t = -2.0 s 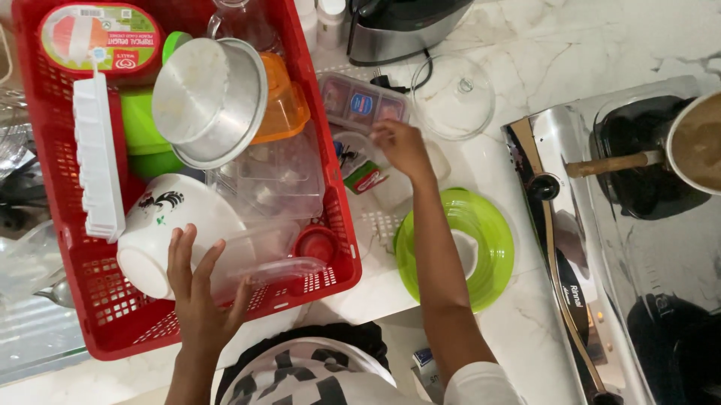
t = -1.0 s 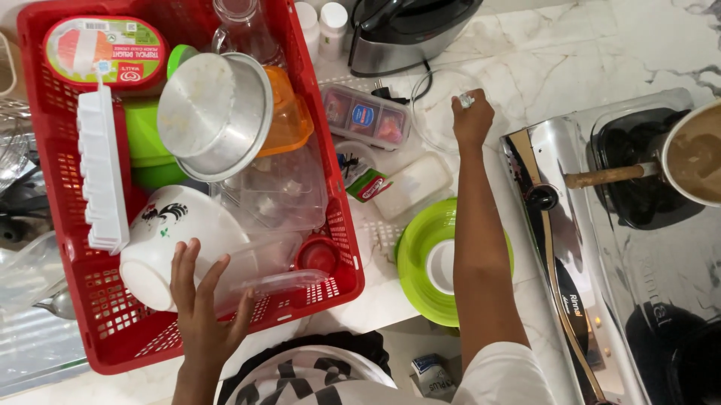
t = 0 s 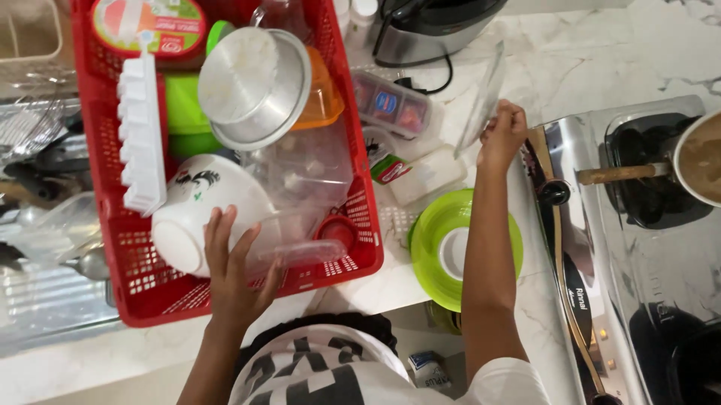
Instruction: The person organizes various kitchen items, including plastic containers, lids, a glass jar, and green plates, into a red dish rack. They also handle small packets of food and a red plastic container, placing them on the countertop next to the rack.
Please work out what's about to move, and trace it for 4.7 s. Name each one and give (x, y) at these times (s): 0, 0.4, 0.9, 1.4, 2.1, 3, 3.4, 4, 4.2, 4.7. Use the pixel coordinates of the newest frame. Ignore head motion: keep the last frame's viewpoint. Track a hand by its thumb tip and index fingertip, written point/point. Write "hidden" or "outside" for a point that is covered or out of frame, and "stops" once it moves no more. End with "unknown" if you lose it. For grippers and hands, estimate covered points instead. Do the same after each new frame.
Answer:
glass pot lid: (481, 99) (460, 132) (370, 194) (354, 199) (297, 210) (289, 215) (285, 227) stops
clear container lid with blue label: (390, 106) (390, 106) (390, 106) (390, 106) (390, 106) (390, 106) (390, 106) (378, 104) (384, 113) (436, 124)
left hand: (281, 254)/(261, 224) (280, 255)/(261, 226) (279, 261)/(263, 230) (276, 265)/(262, 233) (289, 274)/(258, 232) (268, 257)/(229, 222) (262, 259)/(225, 226) (257, 253)/(240, 233) (254, 262)/(237, 235) (256, 258)/(247, 240)
right hand: (505, 103)/(502, 107) (486, 130)/(476, 142) (401, 189)/(391, 193) (382, 196)/(378, 197) (321, 214)/(331, 204) (295, 242)/(320, 226) (297, 257)/(321, 230) (401, 107)/(426, 103) (409, 109)/(428, 112) (463, 138)/(492, 144)

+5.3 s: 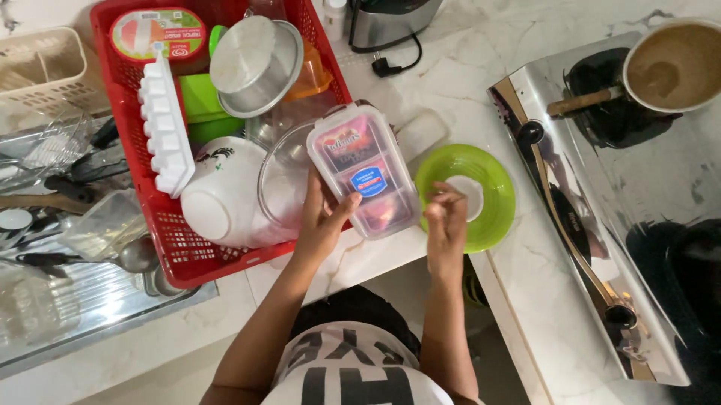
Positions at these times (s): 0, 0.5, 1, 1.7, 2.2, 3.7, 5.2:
clear container lid with blue label: (363, 171) (402, 177) (425, 149) (425, 164) (416, 158) (429, 197) (410, 171)
maroon divided container: hidden hidden hidden hidden hidden (379, 171) (393, 149)
pink snack packet: (348, 143) (393, 145) (405, 118) (390, 158) (383, 164) (391, 136) (390, 115)
pink snack packet: hidden hidden hidden hidden hidden (373, 176) (392, 150)
pink snack packet: (382, 211) (405, 218) (442, 186) (460, 177) (453, 163) (364, 215) (398, 184)
left hand: (363, 197)/(326, 150) (391, 180)/(374, 165) (391, 154)/(395, 155) (386, 149)/(369, 147) (395, 157)/(365, 123) (334, 174)/(353, 170) (367, 160)/(356, 122)
right hand: (435, 202)/(439, 199) (427, 154)/(421, 167) (447, 157)/(437, 123) (450, 153)/(455, 138) (471, 123)/(456, 127) (443, 136)/(447, 149) (423, 156)/(405, 147)

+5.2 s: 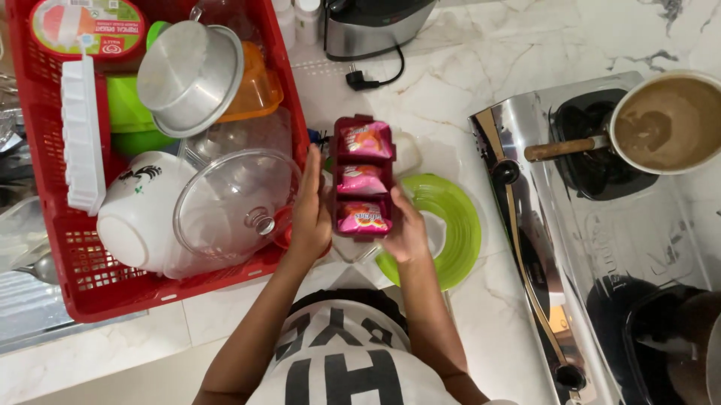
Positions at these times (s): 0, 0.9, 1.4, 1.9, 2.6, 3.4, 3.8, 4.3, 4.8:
maroon divided container: (363, 178) (422, 76) (426, 64) (397, 87) (387, 105) (362, 123) (367, 122) (423, 93) (427, 82)
pink snack packet: (365, 141) (419, 50) (428, 50) (404, 65) (361, 91) stops
pink snack packet: (362, 179) (423, 81) (424, 79) hidden hidden hidden hidden (400, 140) (400, 140)
pink snack packet: (363, 217) (424, 104) hidden hidden hidden hidden hidden (370, 148) (370, 148)
left hand: (328, 190)/(318, 150) (344, 192)/(355, 172) (340, 188)/(353, 167) (343, 190)/(356, 170) (367, 179)/(352, 142) (331, 143)/(339, 125) (340, 145)/(341, 127) (317, 144)/(308, 121) (306, 147)/(288, 126)
right hand: (397, 188)/(383, 172) (441, 72)/(439, 67) (404, 85)/(437, 64) (440, 82)/(390, 95) (394, 144)/(401, 104) (398, 147)/(384, 139) (387, 157)/(393, 128) (445, 109)/(447, 98) (403, 97)/(410, 80)

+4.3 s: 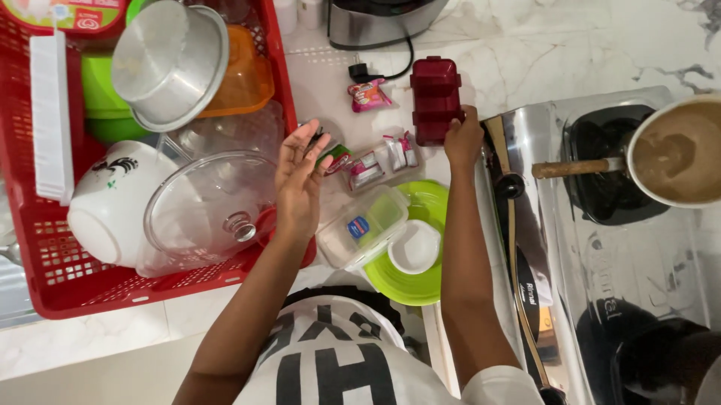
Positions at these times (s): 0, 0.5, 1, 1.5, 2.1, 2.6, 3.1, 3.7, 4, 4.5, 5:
clear container lid with blue label: (363, 226) (363, 226) (363, 226) (363, 226) (363, 226) (363, 226) (363, 226) (363, 226) (382, 219) (380, 221) (363, 203)
small clear plastic cup: (321, 140) (321, 140) (336, 136) (371, 116) (401, 113) (406, 116) stops
small clear plastic cup: hidden hidden hidden hidden (407, 116) (450, 119) (454, 115) (459, 172) stops
green and red sachet: (335, 159) (335, 159) (353, 155) (374, 144) (375, 164) stops
small blue sachet: (311, 135) (311, 135) (330, 178) (322, 195) stops
left hand: (313, 154)/(306, 128) (301, 157)/(284, 131) (306, 155)/(292, 133) (308, 155)/(299, 133) (318, 157)/(308, 134) (319, 160)/(309, 138) (367, 183)/(364, 157) (369, 194)/(369, 172) (381, 252)/(382, 201) (370, 262)/(385, 210) (361, 236)/(366, 196)
right hand: (457, 119)/(461, 108) (414, 105)/(423, 88) (357, 137)/(357, 126) (394, 120)/(401, 122) (427, 120)/(428, 120) (445, 127)/(482, 102) (430, 155)/(458, 128) (414, 190)/(425, 176) (433, 209)/(445, 191) (416, 247)/(432, 241) (422, 245)/(434, 235)

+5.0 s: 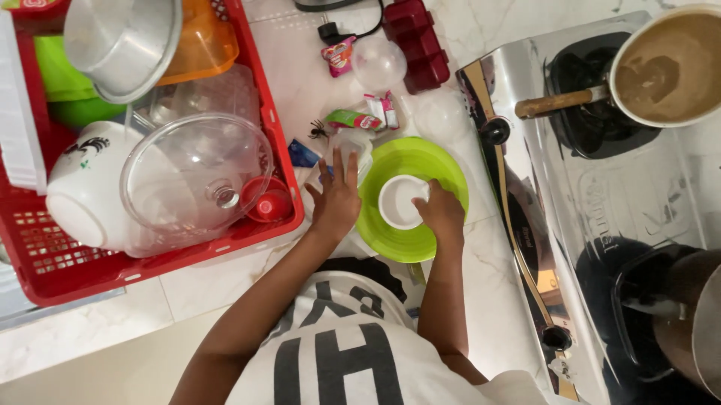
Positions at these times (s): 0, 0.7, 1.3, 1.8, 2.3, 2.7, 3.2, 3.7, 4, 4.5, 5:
clear container lid with blue label: (348, 160) (329, 132) (322, 139) stops
small white bowl with spout: (404, 202) (402, 199) (402, 201) (389, 209) (358, 235) (247, 216) (177, 214) (189, 218) (190, 219) (72, 253) outside
left hand: (352, 197)/(352, 154) (344, 158)/(339, 124) (385, 196)/(373, 169) (370, 211)/(376, 192) (342, 202)/(362, 201) (277, 239)/(266, 209) (211, 224)/(201, 192) (212, 217)/(216, 199) (224, 222)/(218, 195) (165, 241)/(180, 208) (18, 243)/(22, 211)
right hand: (416, 200)/(428, 189) (417, 199)/(427, 189) (416, 197)/(426, 188) (453, 201)/(421, 181) (399, 244)/(375, 170) (285, 235)/(311, 141) (229, 227)/(250, 153) (229, 238)/(249, 168) (229, 234)/(251, 167) (168, 260)/(106, 197) (68, 272)/outside

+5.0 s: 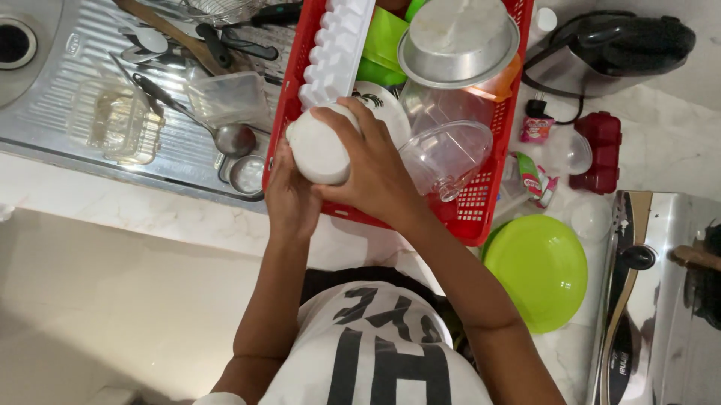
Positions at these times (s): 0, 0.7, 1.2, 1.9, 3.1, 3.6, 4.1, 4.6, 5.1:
small white bowl with spout: (321, 144) (307, 154) (300, 164) (307, 174) (304, 175) (303, 173) (298, 163) (297, 169) (350, 183)
left hand: (287, 150)/(292, 126) (265, 149)/(247, 114) (260, 146)/(241, 116) (295, 162)/(275, 126) (314, 172)/(268, 123) (315, 177)/(271, 124) (306, 187)/(262, 122) (305, 195)/(275, 128) (363, 187)/(358, 142)
right hand: (314, 192)/(314, 109) (311, 191)/(289, 130) (326, 188)/(288, 138) (325, 188)/(288, 148) (310, 194)/(286, 146) (313, 199)/(291, 148) (316, 194)/(277, 133) (307, 197)/(284, 145) (364, 205)/(361, 175)

